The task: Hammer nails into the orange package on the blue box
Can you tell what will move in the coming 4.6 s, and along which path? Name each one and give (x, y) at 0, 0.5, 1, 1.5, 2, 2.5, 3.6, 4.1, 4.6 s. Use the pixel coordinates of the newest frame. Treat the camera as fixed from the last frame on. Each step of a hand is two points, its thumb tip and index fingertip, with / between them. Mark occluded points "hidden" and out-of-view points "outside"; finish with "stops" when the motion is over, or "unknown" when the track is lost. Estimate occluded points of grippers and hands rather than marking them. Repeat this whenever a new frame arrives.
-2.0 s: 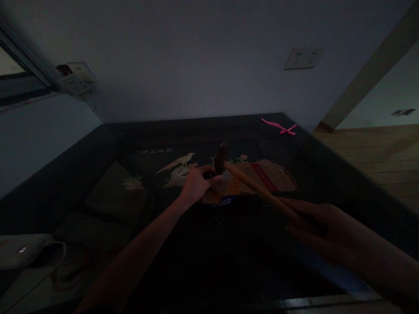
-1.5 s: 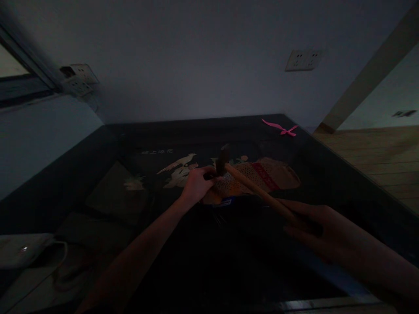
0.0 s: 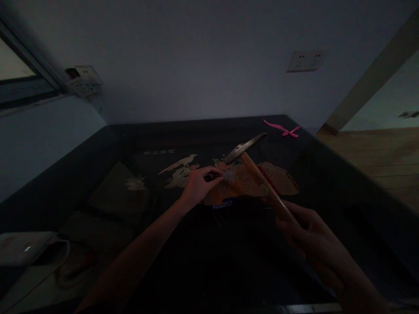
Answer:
small metal nail: hidden (216, 220) (212, 226) (208, 230) (201, 229) (222, 174) stops
left hand: (221, 178)/(222, 175) (195, 160)/(199, 158) (208, 222)/(213, 218) (209, 226)/(209, 225) (193, 231)/(200, 232) (220, 176)/(220, 175) (223, 176)/(223, 174) stops
right hand: (272, 218)/(264, 201) (273, 219)/(263, 204) (274, 224)/(263, 208) (274, 223)/(263, 208) (274, 223)/(263, 208) (271, 221)/(262, 206) (274, 219)/(266, 202) (290, 229)/(277, 203) (294, 232)/(276, 206)

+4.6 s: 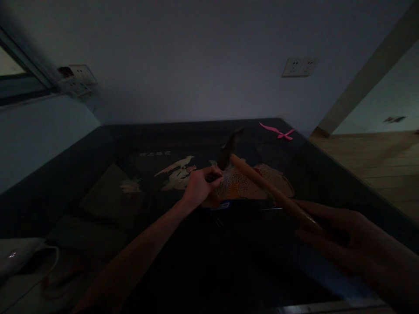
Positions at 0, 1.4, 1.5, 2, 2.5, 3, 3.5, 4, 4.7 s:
wooden-handled hammer: (264, 184) (264, 188) (267, 186) (259, 195) (264, 191) (264, 188) (260, 197) (262, 192) (258, 196)
right hand: (291, 232)/(273, 207) (286, 231)/(272, 206) (286, 229)/(273, 204) (284, 236)/(270, 211) (284, 233)/(271, 209) (280, 231)/(269, 208) (279, 233)/(266, 210) stops

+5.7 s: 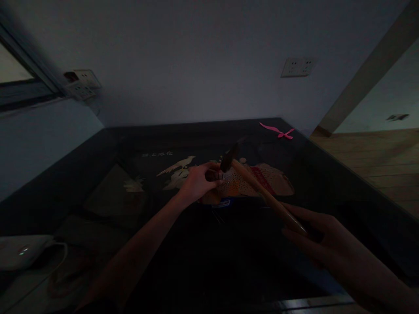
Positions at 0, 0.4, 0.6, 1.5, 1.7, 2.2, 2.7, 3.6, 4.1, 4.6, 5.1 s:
wooden-handled hammer: (260, 188) (254, 191) (253, 188) (255, 188) (255, 189) (253, 194) (273, 191) (281, 191) (280, 190) (277, 188) (273, 191)
small metal nail: (218, 220) (218, 220) (218, 220) (218, 220) hidden hidden hidden (220, 220) (232, 222) (225, 172) (226, 174)
left hand: (221, 182)/(222, 172) (218, 179)/(218, 177) (218, 179)/(219, 177) (218, 179)/(218, 178) (217, 178)/(217, 177) (217, 179)/(218, 175) (227, 208)/(228, 205) (215, 221)/(216, 224) (228, 221)/(233, 223) (224, 172)/(224, 172) (225, 175)/(225, 175)
right hand: (279, 227)/(266, 205) (276, 228)/(261, 204) (274, 227)/(259, 201) (274, 227)/(262, 205) (271, 227)/(261, 208) (271, 227)/(263, 210) (280, 228)/(270, 214) (286, 226)/(277, 212) (285, 226)/(275, 212) (280, 222)/(271, 210) (276, 222)/(268, 209)

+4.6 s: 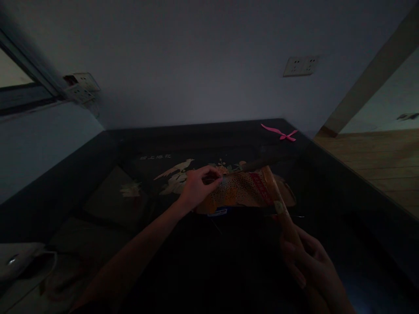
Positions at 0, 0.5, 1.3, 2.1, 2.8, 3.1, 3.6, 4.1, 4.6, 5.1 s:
wooden-handled hammer: (276, 197) (272, 200) (261, 192) (260, 194) (262, 194) (260, 194) (260, 193) (257, 201) (257, 195) (257, 195)
right hand: (279, 237)/(270, 221) (275, 236)/(267, 220) (290, 244)/(277, 214) (285, 244)/(268, 215) (282, 244)/(268, 214) (283, 244)/(268, 215) (280, 237)/(267, 211) (282, 246)/(264, 220) stops

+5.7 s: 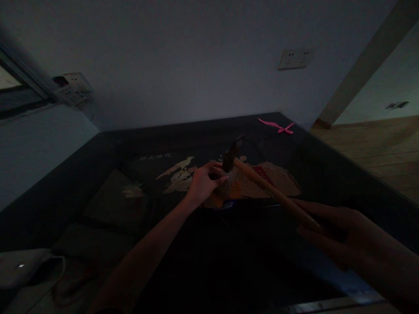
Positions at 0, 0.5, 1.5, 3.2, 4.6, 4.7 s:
wooden-handled hammer: (266, 185) (266, 185) (271, 184) hidden (248, 194) (246, 193)
left hand: (227, 178)/(223, 170) (226, 178)/(223, 171) (228, 183)/(226, 166) (213, 183)/(215, 180) (212, 183)/(209, 182) (212, 183)/(210, 182)
right hand: (289, 227)/(274, 205) (291, 226)/(273, 203) (298, 231)/(286, 207) unknown

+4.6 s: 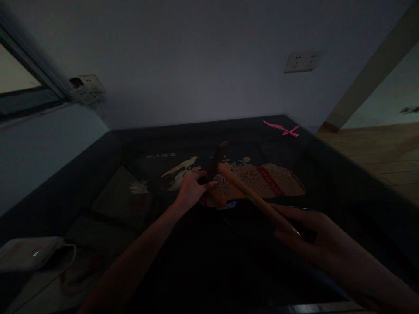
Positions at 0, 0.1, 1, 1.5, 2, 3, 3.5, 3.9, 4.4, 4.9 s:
wooden-handled hammer: (250, 194) (249, 193) (249, 197) (253, 192) (249, 195) (249, 195) (256, 191) (285, 199) (304, 205) (304, 204)
small metal nail: (227, 221) (227, 221) (227, 221) (227, 221) (227, 221) (227, 221) (227, 221) (228, 221) (229, 220) (246, 237)
left hand: (215, 182)/(213, 181) (216, 182)/(213, 181) (215, 183)/(212, 182) (210, 183)/(209, 181) (212, 183)/(210, 184) (211, 183)/(211, 185) (212, 183)/(211, 184) (214, 187)/(215, 177) (221, 222)/(224, 223) (238, 234)/(244, 236)
right hand: (272, 229)/(258, 206) (272, 230)/(259, 206) (274, 233)/(260, 209) (277, 231)/(261, 207) (274, 232)/(260, 208) (273, 233)/(261, 210) (283, 237)/(271, 212) (299, 247)/(291, 228) (314, 253)/(308, 237) (313, 252)/(310, 235)

